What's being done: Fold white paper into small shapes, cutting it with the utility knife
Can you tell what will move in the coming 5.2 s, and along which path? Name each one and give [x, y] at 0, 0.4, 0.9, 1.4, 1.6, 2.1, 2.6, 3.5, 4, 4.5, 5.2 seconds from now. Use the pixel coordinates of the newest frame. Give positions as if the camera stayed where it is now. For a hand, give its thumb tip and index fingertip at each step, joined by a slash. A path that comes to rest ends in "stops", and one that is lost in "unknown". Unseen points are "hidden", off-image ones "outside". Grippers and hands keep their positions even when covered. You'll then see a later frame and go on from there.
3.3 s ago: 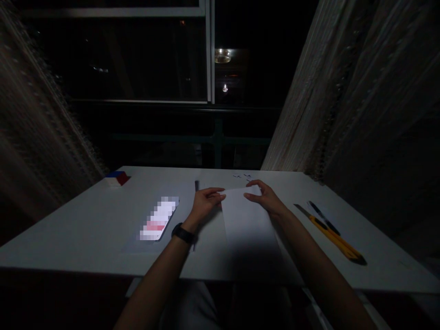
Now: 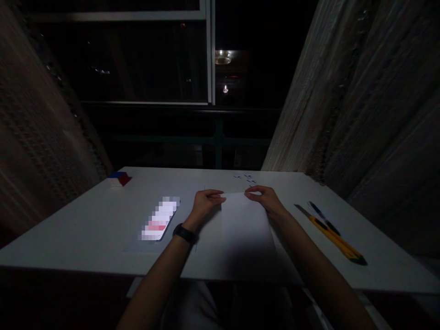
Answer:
folded white paper sheet: [247, 226] [247, 226] [246, 226] [245, 225] [243, 223] [240, 221] [236, 212] [239, 192] stops
left hand: [227, 199]/[223, 193] [227, 200]/[223, 193] [227, 197]/[224, 194] [223, 195]/[222, 193] [221, 195]/[220, 193] [220, 191]/[217, 188] [221, 189]/[219, 182] [221, 180]/[219, 175] [221, 184]/[219, 177] stops
right hand: [246, 195]/[247, 192] [246, 195]/[247, 193] [246, 195]/[247, 192] [246, 192]/[249, 184] [242, 195]/[249, 184] [241, 197]/[250, 176] [244, 189]/[259, 171] [238, 191]/[247, 184] [239, 191]/[247, 186] stops

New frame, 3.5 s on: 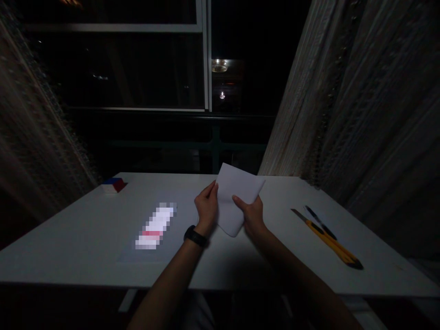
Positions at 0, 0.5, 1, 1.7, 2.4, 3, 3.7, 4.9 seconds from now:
folded white paper sheet: [236, 198] [237, 200] [236, 199] [236, 200] [234, 203] [233, 202] [233, 201] [226, 201]
left hand: [218, 186]/[216, 181] [218, 190]/[216, 183] [219, 191]/[218, 183] [217, 190]/[217, 183] [216, 191]/[215, 186] [216, 191]/[214, 185] [217, 190]/[214, 185] [208, 191]/[207, 187]
right hand: [235, 197]/[244, 189] [235, 197]/[243, 191] [236, 198]/[243, 192] [234, 199]/[240, 192] [234, 198]/[238, 193] [238, 195]/[240, 193] [239, 195]/[240, 193] [231, 204]/[232, 204]

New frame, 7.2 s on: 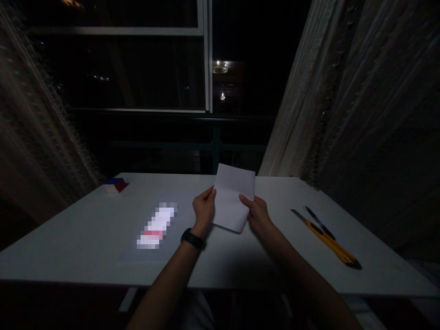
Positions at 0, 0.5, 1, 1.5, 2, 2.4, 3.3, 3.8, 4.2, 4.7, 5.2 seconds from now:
left hand: [215, 191]/[214, 186] [216, 191]/[214, 186] [215, 191]/[214, 185] [212, 191]/[212, 186] [213, 191]/[212, 185] [216, 189]/[215, 188] [220, 191]/[221, 193] [221, 192]/[222, 194] stops
right hand: [239, 197]/[241, 194] [241, 195]/[241, 195] [242, 193]/[243, 195] [244, 194]/[245, 196] [246, 192]/[247, 194] [246, 191]/[246, 194] [251, 189]/[252, 192] [254, 187]/[253, 191] [258, 184]/[256, 190] [258, 181]/[257, 187] [259, 176]/[258, 183]

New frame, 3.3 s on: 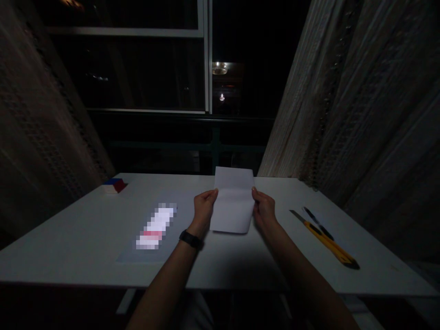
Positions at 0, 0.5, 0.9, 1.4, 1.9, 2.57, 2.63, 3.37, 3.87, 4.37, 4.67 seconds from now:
folded white paper sheet: [233, 199] [235, 202] [238, 203] [239, 202] [239, 202] [239, 203] [239, 203] [234, 198] [234, 200] [237, 207] [231, 198]
right hand: [251, 190]/[251, 193] [254, 187]/[252, 192] [257, 184]/[255, 190] [257, 181]/[257, 187] [258, 176]/[258, 183] [262, 174]/[263, 179] [262, 175]/[263, 179] [253, 189]/[252, 197] [253, 191]/[253, 197] [262, 186]/[261, 192] [250, 195]/[250, 200]

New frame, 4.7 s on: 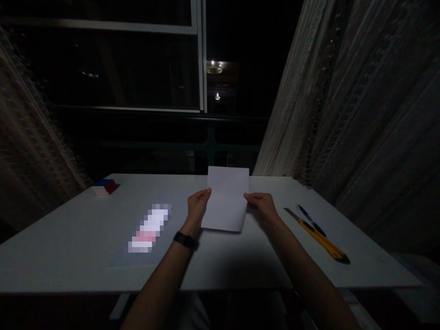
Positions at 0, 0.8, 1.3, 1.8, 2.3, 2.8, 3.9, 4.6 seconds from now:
folded white paper sheet: [226, 198] [225, 196] [228, 192] [225, 198] [226, 199] [227, 196] [227, 212] [223, 203]

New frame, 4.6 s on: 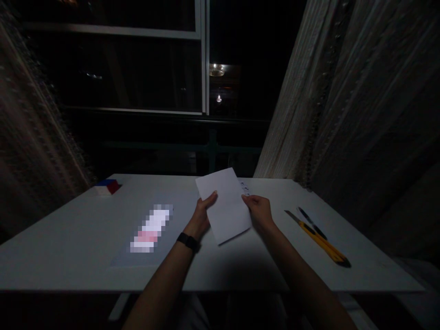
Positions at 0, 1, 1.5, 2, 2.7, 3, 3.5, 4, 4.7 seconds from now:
folded white paper sheet: [225, 204] [225, 201] [225, 190] [226, 190] [230, 196] [226, 183] [222, 184] [214, 188] [224, 196]
left hand: [215, 193]/[219, 190] [211, 189]/[218, 188] [212, 196]/[209, 191] [210, 193]/[206, 190] [215, 196]/[214, 192] [216, 200]/[215, 194] [218, 201]/[216, 198] [219, 201]/[217, 199] [215, 191]/[216, 186]
right hand: [243, 196]/[242, 202] [243, 197]/[243, 202] [243, 197]/[241, 198] [243, 196]/[242, 200] [244, 195]/[243, 198] [238, 203]/[232, 202] [242, 195]/[239, 194] [238, 198]/[233, 196] [244, 191]/[245, 197]

